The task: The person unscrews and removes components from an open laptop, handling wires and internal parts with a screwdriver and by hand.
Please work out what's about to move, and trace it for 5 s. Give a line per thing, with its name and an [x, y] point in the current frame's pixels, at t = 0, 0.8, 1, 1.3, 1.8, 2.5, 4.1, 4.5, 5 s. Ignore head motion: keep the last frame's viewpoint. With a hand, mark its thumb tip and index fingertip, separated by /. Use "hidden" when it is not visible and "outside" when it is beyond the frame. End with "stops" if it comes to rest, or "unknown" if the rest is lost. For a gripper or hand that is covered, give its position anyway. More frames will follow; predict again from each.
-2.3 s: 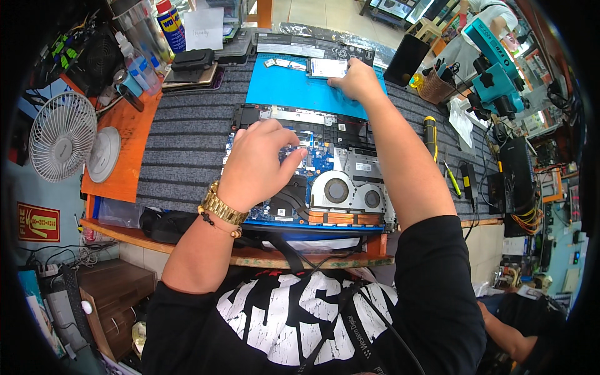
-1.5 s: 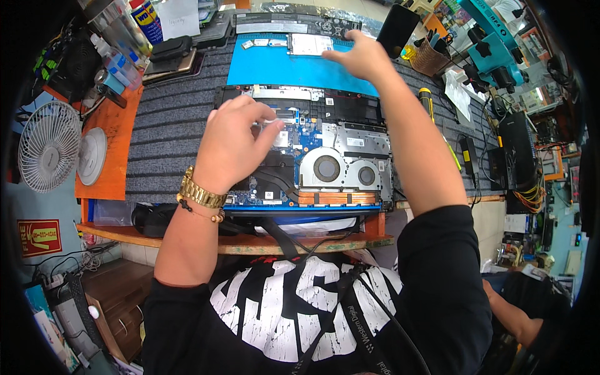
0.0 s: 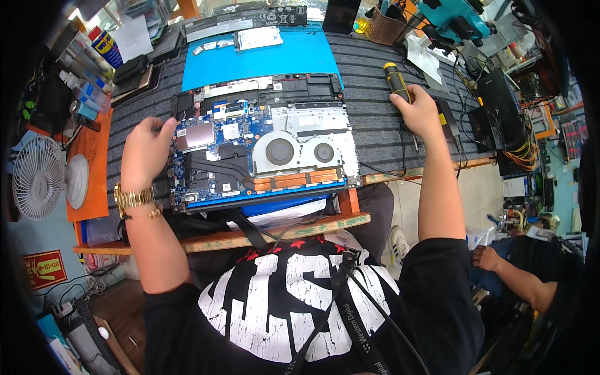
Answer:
open laptop with exposed motherboard: [262, 142] [263, 143] [263, 143] [261, 141] [262, 137] [401, 207] [433, 215] [440, 212] [420, 217]
small lime-green screwdriver: [430, 125] [430, 125] [430, 125] [430, 125] [445, 117] [448, 303] [426, 288] [451, 288] [421, 294]
left hand: [172, 121]/[162, 128] [231, 207]/[251, 207] [243, 203]/[261, 198] [255, 200]/[267, 184] [273, 195]/[284, 175] [408, 283]/[414, 267] [430, 277]/[438, 268] [436, 272]/[444, 262] [421, 280]/[427, 268]
right hand: [395, 96]/[405, 94] [329, 70]/[335, 77] [335, 76]/[337, 80] [422, 79]/[422, 78] [448, 128]/[453, 127] [449, 311]/[453, 305] [426, 298]/[426, 294] [447, 304]/[448, 299] [422, 301]/[422, 298]

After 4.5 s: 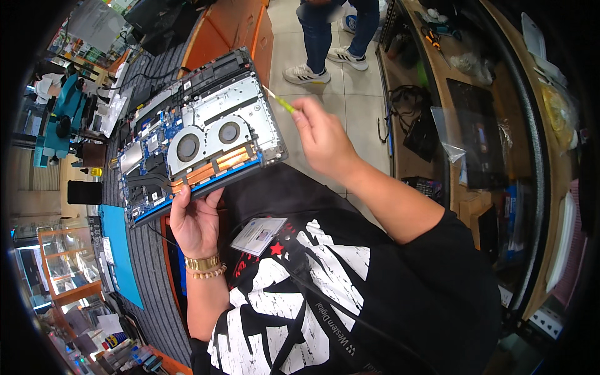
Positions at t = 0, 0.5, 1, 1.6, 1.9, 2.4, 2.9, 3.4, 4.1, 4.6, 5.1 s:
open laptop with exposed motherboard: [192, 133] [206, 151] [200, 151] [198, 155] [200, 154] [195, 155] [192, 158] [197, 153] [214, 145] [230, 144] [249, 139]
small lime-green screwdriver: [285, 105] [333, 132] [331, 124] [308, 117] [322, 114] [294, 85] [278, 68] [268, 73] [265, 66] [304, 65] [307, 88]
left hand: [182, 191]/[187, 167] [209, 198]/[211, 177] [207, 202]/[209, 180] [203, 205]/[205, 184] [208, 208]/[206, 186] [212, 211]/[208, 191] [217, 215]/[205, 199] [216, 217]/[210, 201] [227, 207]/[220, 195] [238, 204]/[236, 183] [258, 198]/[260, 181]
right hand: [305, 116]/[301, 112] [336, 135]/[337, 132] [340, 133]/[341, 133] [322, 125]/[321, 126] [328, 122]/[332, 126] [306, 89]/[307, 88] [293, 73]/[297, 73] [287, 82]/[290, 81] [284, 80]/[288, 79] [318, 72]/[324, 74] [322, 94]/[329, 95]

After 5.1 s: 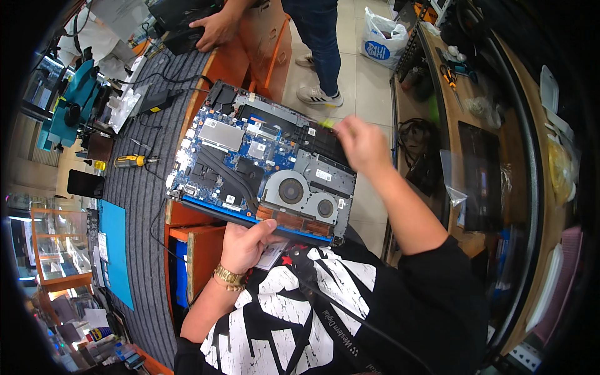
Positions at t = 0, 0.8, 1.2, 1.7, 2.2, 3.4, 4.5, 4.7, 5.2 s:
open laptop with exposed motherboard: [264, 164] [213, 173] [141, 194] [103, 243] [96, 214] [83, 286] [128, 296] [130, 297] [130, 304]
small lime-green screwdriver: [329, 124] [398, 166] [398, 97] [411, 83] [428, 66] [206, 157] [152, 134] stops
thin black cable: hidden hidden hidden hidden hidden [155, 214] [155, 214] [158, 226] [167, 231]
left hand: [268, 224]/[271, 206] [197, 233]/[208, 216] [126, 274]/[134, 264] [110, 319]/[108, 300] [94, 308]/[91, 288] [105, 344]/[95, 326] [137, 306]/[133, 293] [137, 301]/[134, 288] [147, 311]/[154, 299]
right hand: [341, 128]/[346, 129] [406, 173]/[408, 177] [405, 110]/[406, 114] outside [440, 85]/[432, 87] [191, 178]/[198, 180] [140, 203]/[129, 197] [153, 235]/[145, 236] [155, 229]/[153, 232]

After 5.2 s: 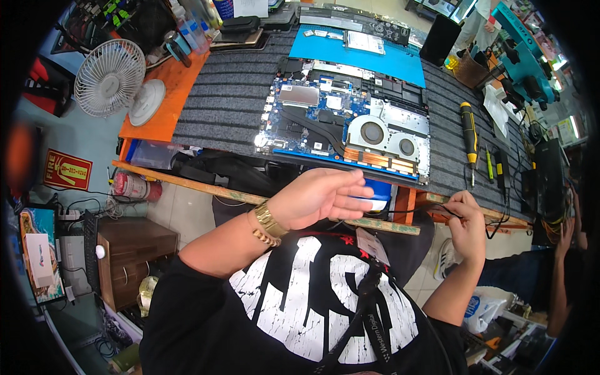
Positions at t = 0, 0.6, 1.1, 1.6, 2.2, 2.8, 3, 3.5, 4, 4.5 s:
open laptop with exposed motherboard: [349, 122] [333, 112] [343, 113] [344, 114] [356, 112] stops
thin metal tweezers: [476, 151] [476, 151] [476, 151] [476, 151] [476, 151] [476, 151] [476, 151] [481, 134] [486, 115] [426, 120]
thin black cable: [433, 206] [386, 204] [386, 204] [386, 204] [386, 204] [386, 204] [386, 204] [386, 204] [386, 204] hidden
left hand: [357, 175]/[368, 183] [262, 63]/[261, 66] [261, 124]/[258, 114] [273, 131]/[262, 123] [273, 131]/[260, 127] [281, 135]/[282, 132] [288, 131]/[285, 131] [291, 129]/[285, 130] [296, 63]/[279, 58] [301, 56]/[281, 50]
right hand: [454, 218]/[448, 207] [429, 148]/[433, 129] [441, 140]/[435, 127] [440, 140]/[435, 127] [442, 140]/[439, 127] [437, 141]/[440, 130] [440, 141]/[445, 131] [490, 128]/[496, 125] [495, 130]/[495, 129] [445, 123]/[445, 124]

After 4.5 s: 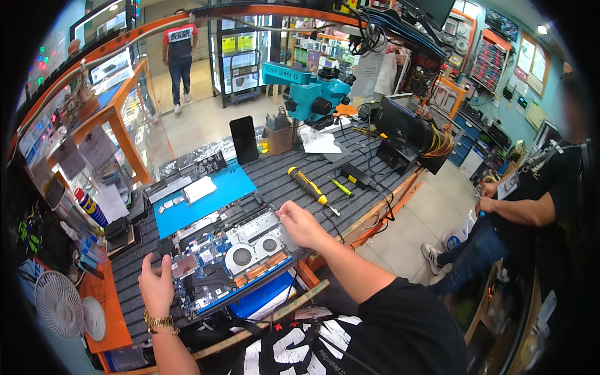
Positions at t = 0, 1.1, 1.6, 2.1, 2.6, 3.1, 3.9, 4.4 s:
thin metal tweezers: [277, 215] [212, 290] [212, 306] stops
left hand: [167, 257]/[154, 255] [166, 272]/[167, 273] [167, 272]/[167, 273] [167, 272]/[167, 273] [168, 273]/[168, 274] [198, 313]/[197, 312] stops
right hand: [283, 215]/[284, 214] [222, 294]/[211, 292] [221, 307]/[208, 305] stops

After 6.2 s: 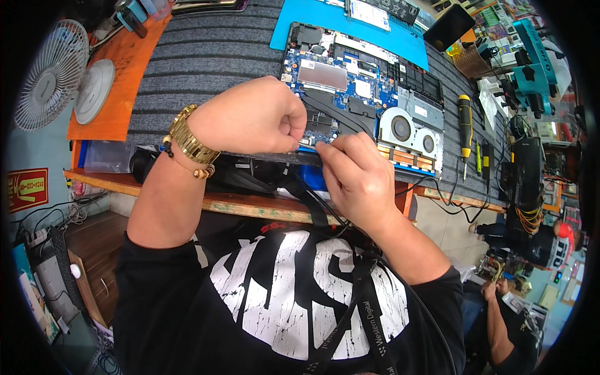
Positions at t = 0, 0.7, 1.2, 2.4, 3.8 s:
thin metal tweezers: [312, 145] [330, 148] [325, 148] hidden hidden
left hand: [293, 143]/[290, 137] [296, 145]/[292, 136] [296, 144]/[296, 137] [306, 171]/[306, 145] [306, 165]/[303, 144]
right hand: [332, 163]/[325, 149] [348, 164]/[343, 151] [342, 164]/[340, 156] [343, 161]/[339, 153] [338, 161]/[335, 155]

